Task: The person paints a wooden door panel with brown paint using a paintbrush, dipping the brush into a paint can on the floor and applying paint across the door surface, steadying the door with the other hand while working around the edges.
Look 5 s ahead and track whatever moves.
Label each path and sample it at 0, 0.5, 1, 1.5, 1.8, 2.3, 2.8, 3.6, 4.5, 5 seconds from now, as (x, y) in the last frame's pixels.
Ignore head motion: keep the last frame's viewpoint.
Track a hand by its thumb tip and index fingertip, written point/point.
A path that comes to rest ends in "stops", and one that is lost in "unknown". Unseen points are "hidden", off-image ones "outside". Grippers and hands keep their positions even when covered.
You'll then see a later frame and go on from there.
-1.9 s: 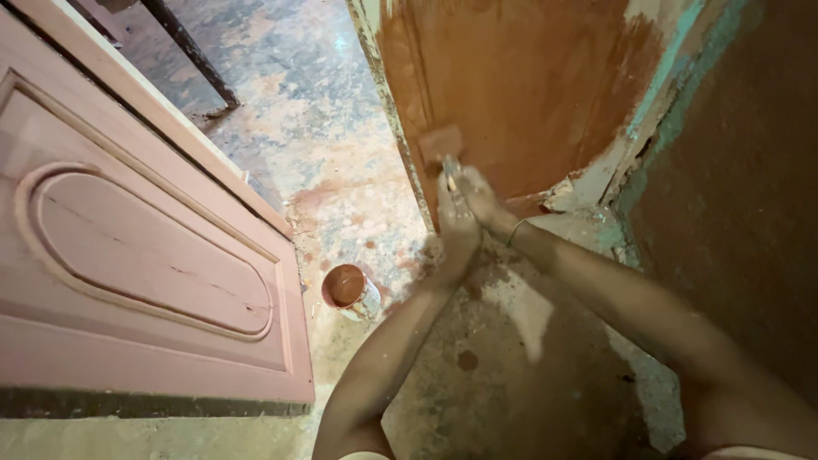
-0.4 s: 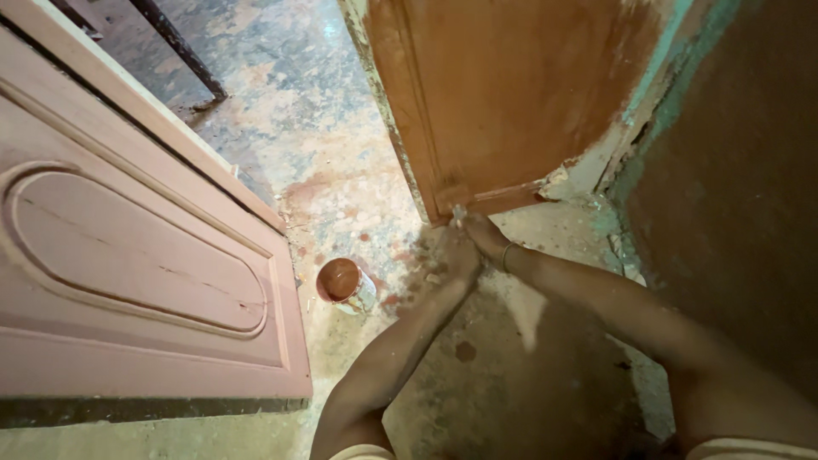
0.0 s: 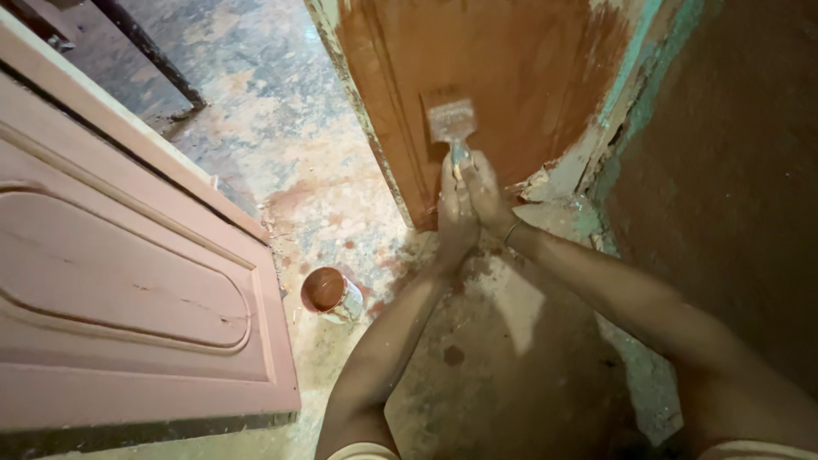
wide paintbrush: (452, 126) (476, 186) (472, 134) (468, 182) (467, 146) (460, 180) (432, 118) (451, 173) (476, 178) (501, 128)
left hand: (469, 182)/(461, 154) (478, 212)/(476, 206) (484, 189)/(482, 161) (478, 212)/(476, 205) (480, 191)/(480, 168) (472, 208)/(466, 193) (450, 174)/(449, 147) (466, 202)/(459, 184) (488, 192)/(491, 183) (509, 175)/(506, 152)
right hand: (468, 171)/(459, 172) (482, 203)/(473, 219) (486, 181)/(478, 182) (477, 200)/(471, 215) (480, 179)/(476, 185) (467, 205)/(462, 203) (455, 165)/(446, 164) (462, 196)/(455, 199) (488, 194)/(478, 197) (508, 171)/(502, 175)

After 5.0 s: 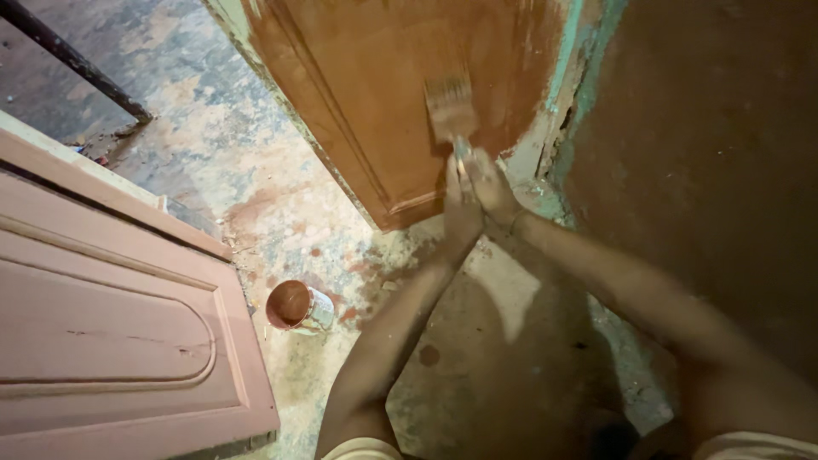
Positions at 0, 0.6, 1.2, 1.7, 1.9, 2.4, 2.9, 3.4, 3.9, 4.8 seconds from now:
wide paintbrush: (454, 121) (484, 91) (507, 163) (551, 23) (541, 95) (547, 60) (513, 161) (480, 39) (408, 121) (406, 175)
left hand: (466, 170)/(462, 146) (493, 151)/(488, 123) (510, 193)/(508, 180) (546, 97)/(543, 59) (539, 148)/(531, 124) (544, 120)/(537, 88) (523, 176)/(521, 164) (488, 124)/(479, 82) (425, 180)/(419, 161) (422, 222)/(419, 209)
right hand: (466, 165)/(461, 169) (499, 138)/(493, 144) (506, 175)/(494, 184) (550, 98)/(544, 79) (541, 125)/(527, 118) (545, 112)/(545, 95) (515, 172)/(503, 183) (492, 99)/(480, 94) (431, 162)/(420, 162) (423, 205)/(416, 209)

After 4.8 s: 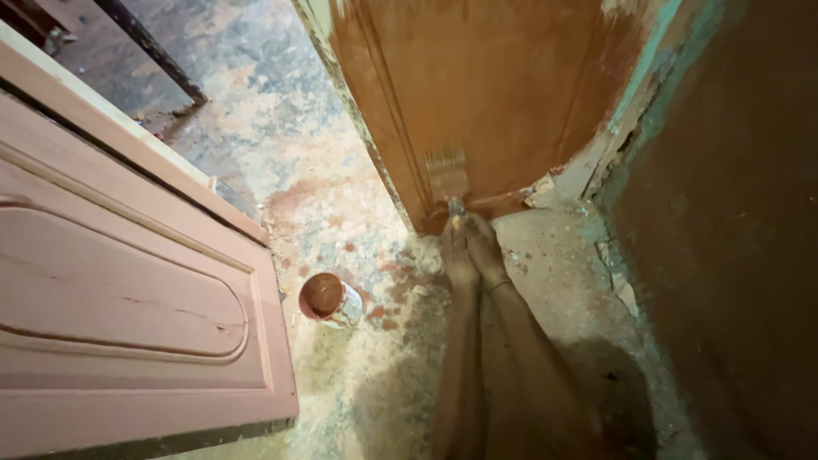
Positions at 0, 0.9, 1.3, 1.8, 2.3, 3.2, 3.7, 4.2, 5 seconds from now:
wide paintbrush: (449, 181) (446, 202) (448, 168) (453, 209) (460, 148) (492, 143) (503, 201) (541, 147) (478, 130)
left hand: (459, 229)/(457, 216) (457, 240)/(454, 227) (457, 226)/(452, 205) (462, 246)/(458, 231) (464, 214)/(461, 191) (499, 203)/(496, 186) (507, 234)/(509, 229) (531, 202)/(533, 199) (479, 207)/(486, 198)
right hand: (462, 213)/(455, 216) (456, 233)/(450, 240) (467, 217)/(459, 210) (460, 237)/(457, 244) (478, 213)/(472, 202) (508, 209)/(499, 201) (509, 227)/(506, 229) (539, 200)/(530, 205) (492, 200)/(487, 193)

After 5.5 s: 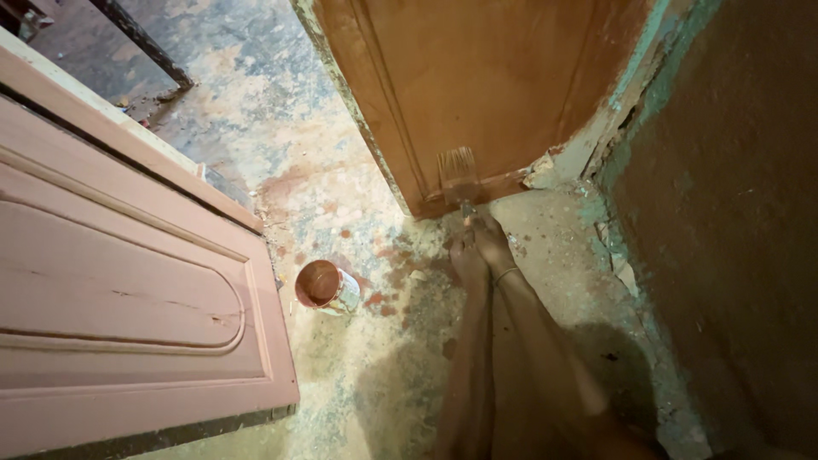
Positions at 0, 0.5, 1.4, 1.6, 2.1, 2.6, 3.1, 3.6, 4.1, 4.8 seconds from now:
wide paintbrush: (460, 187) (449, 144) (456, 149) (467, 188) (462, 127) (448, 206) (403, 135) (445, 207) (461, 140) (457, 137)
left hand: (469, 224)/(473, 220) (457, 202)/(466, 199) (466, 206)/(473, 204) (474, 230)/(481, 228) (469, 198)/(480, 196) (459, 230)/(464, 225) (426, 203)/(438, 196) (453, 238)/(456, 233) (464, 202)/(470, 200) (463, 202)/(473, 198)
right hand: (469, 213)/(466, 220) (470, 199)/(462, 207) (475, 200)/(467, 204) (473, 214)/(472, 224) (481, 193)/(472, 193) (450, 219)/(444, 221) (438, 196)/(430, 199) (450, 226)/(445, 220) (476, 194)/(468, 200) (476, 193)/(468, 194)

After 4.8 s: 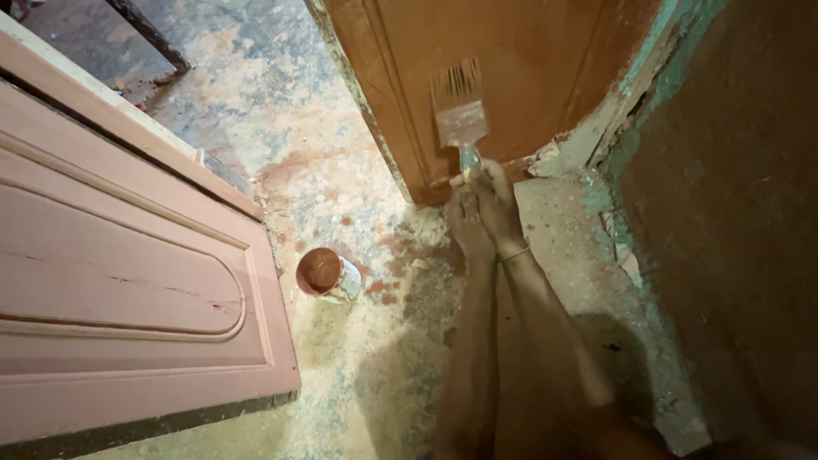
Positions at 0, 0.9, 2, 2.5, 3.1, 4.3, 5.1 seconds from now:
wide paintbrush: (461, 123) (465, 117) (464, 158) (469, 121) (477, 192) (468, 127) (452, 149)
left hand: (466, 189)/(477, 186) (470, 187)/(482, 183) (474, 203)/(479, 203) (476, 190)/(482, 186) (481, 221)/(487, 218) (477, 188)/(483, 192) (463, 195)/(469, 191)
right hand: (479, 180)/(472, 182) (481, 179)/(473, 180) (475, 195)/(469, 199) (486, 184)/(476, 180) (477, 206)/(471, 208) (487, 180)/(475, 178) (472, 187)/(461, 188)

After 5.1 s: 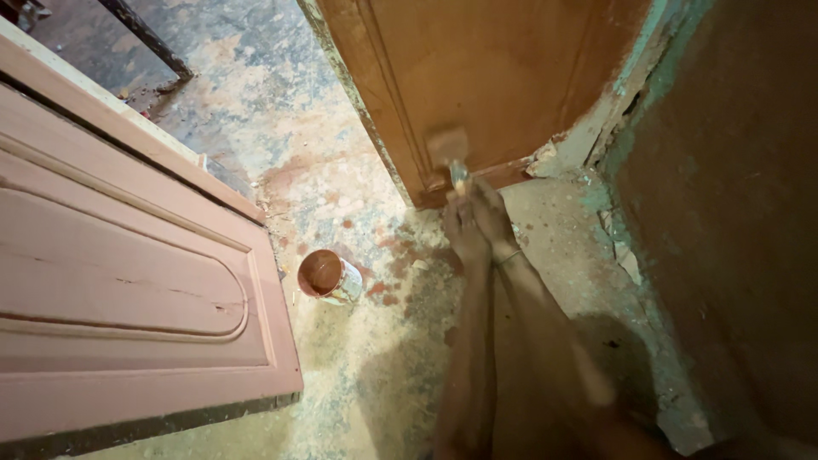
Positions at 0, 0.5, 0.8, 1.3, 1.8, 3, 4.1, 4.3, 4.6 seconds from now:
wide paintbrush: (450, 151) (451, 164) (472, 188) (497, 130) (528, 135) (459, 132) (474, 105) (460, 120) (474, 183)
left hand: (461, 196)/(468, 192) (465, 206)/(471, 203) (477, 216)/(478, 213) (496, 190)/(503, 189) (509, 196)/(518, 191) (470, 198)/(481, 192) (480, 182)/(491, 181) (472, 183)/(483, 184) (481, 210)/(485, 214)
right hand: (470, 188)/(460, 189) (467, 198)/(460, 201) (478, 204)/(469, 212) (509, 180)/(496, 176) (523, 182)/(514, 185) (479, 177)/(468, 171) (492, 174)/(482, 164) (484, 177)/(473, 171) (482, 200)/(476, 201)

